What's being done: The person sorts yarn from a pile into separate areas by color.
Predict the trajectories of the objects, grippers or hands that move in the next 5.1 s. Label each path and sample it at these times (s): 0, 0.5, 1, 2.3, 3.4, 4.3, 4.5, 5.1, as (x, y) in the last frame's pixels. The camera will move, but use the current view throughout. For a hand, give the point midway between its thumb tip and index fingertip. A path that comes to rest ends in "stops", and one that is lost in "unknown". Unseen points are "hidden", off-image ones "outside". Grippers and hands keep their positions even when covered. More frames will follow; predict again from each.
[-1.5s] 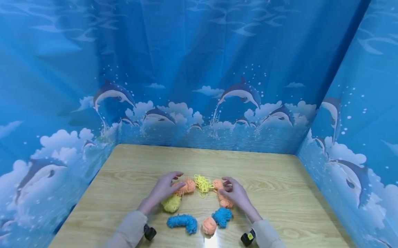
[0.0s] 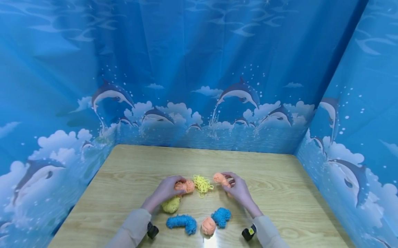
slim peach yarn skein: (224, 183) (230, 178) (237, 172) (243, 165) (242, 168) stops
thick peach yarn bundle: (185, 187) (185, 187) (185, 187) (186, 186) (186, 186) (189, 173) (190, 172) (198, 164)
left hand: (185, 187) (185, 187) (185, 187) (187, 187) (187, 187) (190, 174) (191, 173) (200, 165)
right hand: (222, 181) (228, 176) (235, 168) (243, 162) stops

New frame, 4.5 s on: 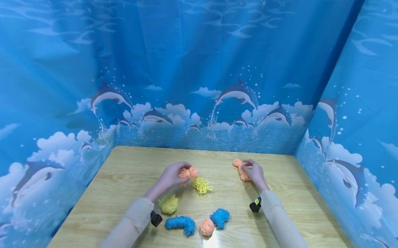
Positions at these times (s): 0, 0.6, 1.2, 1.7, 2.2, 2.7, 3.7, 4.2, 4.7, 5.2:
thick peach yarn bundle: (189, 173) (197, 165) (213, 160) (222, 160) (228, 166) (231, 170) stops
left hand: (190, 174) (199, 166) (214, 159) (224, 158) (228, 162) (229, 166) (222, 159) (222, 159) (221, 167) (216, 181)

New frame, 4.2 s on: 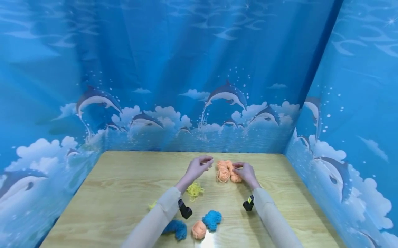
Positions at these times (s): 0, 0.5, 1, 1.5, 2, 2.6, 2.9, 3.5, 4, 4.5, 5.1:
round peach yarn ball: (199, 230) (199, 230) (199, 230) (199, 230) (199, 230) (199, 230) (198, 228) (196, 191) (198, 178) (206, 169) (212, 168)
left hand: (213, 160) (211, 168) (206, 183) (205, 204) (203, 223) (200, 231) (200, 230) (199, 193) (201, 179) (208, 169) (213, 167)

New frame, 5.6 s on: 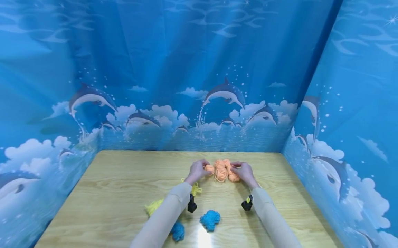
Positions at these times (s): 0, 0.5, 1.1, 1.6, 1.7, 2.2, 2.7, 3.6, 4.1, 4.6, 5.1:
loose yellow yarn tangle: (195, 189) (195, 189) (195, 189) (195, 189) (195, 189) (195, 189) (195, 189) (195, 189) (184, 191) (183, 190) (183, 180)
yellow yarn ball: (154, 208) (154, 208) (154, 208) (154, 208) (154, 208) (154, 208) (154, 208) (154, 208) (148, 215) stops
left hand: (210, 169) (212, 168) (211, 163) (203, 163) (202, 164) (195, 167) (183, 175) (165, 199) (162, 206) (161, 209) (161, 211)
right hand: (231, 167) (231, 166) (233, 161) (228, 163) (227, 164) (217, 168) (200, 173) (186, 183) (183, 187) (184, 187) (184, 177)

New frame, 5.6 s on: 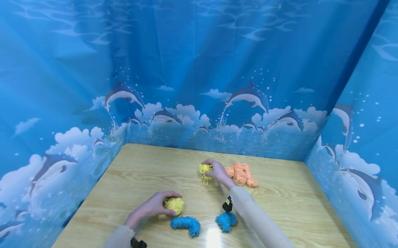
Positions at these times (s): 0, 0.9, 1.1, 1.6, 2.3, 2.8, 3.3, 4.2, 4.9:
yellow yarn ball: (175, 206) (174, 207) (174, 205) (172, 187) (178, 172) (184, 164) (191, 169) stops
left hand: (179, 206) (179, 208) (179, 206) (176, 186) (182, 171) (187, 163) (194, 169) (192, 167) (188, 177)
right hand: (202, 169) (203, 167) (204, 167) (204, 170) (204, 170) (204, 169) (203, 170) (208, 164) (219, 175)

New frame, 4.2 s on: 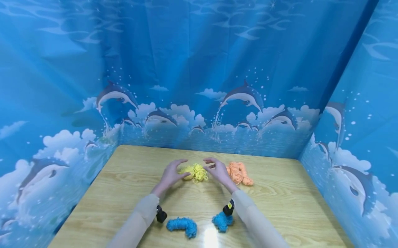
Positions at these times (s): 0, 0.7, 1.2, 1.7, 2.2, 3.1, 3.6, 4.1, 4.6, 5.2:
small blue yarn clump: (222, 221) (222, 221) (222, 221) (222, 221) (223, 222) (222, 201) stops
long blue yarn skein: (183, 225) (183, 225) (183, 225) (183, 225) (185, 224) (185, 224) (185, 223) (188, 211) (193, 200) (201, 191)
left hand: (188, 167) (184, 178) (182, 195) (184, 217) (185, 224) (185, 225) (186, 224) (189, 212) (193, 201) (200, 192)
right hand: (203, 164) (215, 175) (222, 194) (220, 216) (219, 224) (217, 201) (217, 200) (219, 200) stops

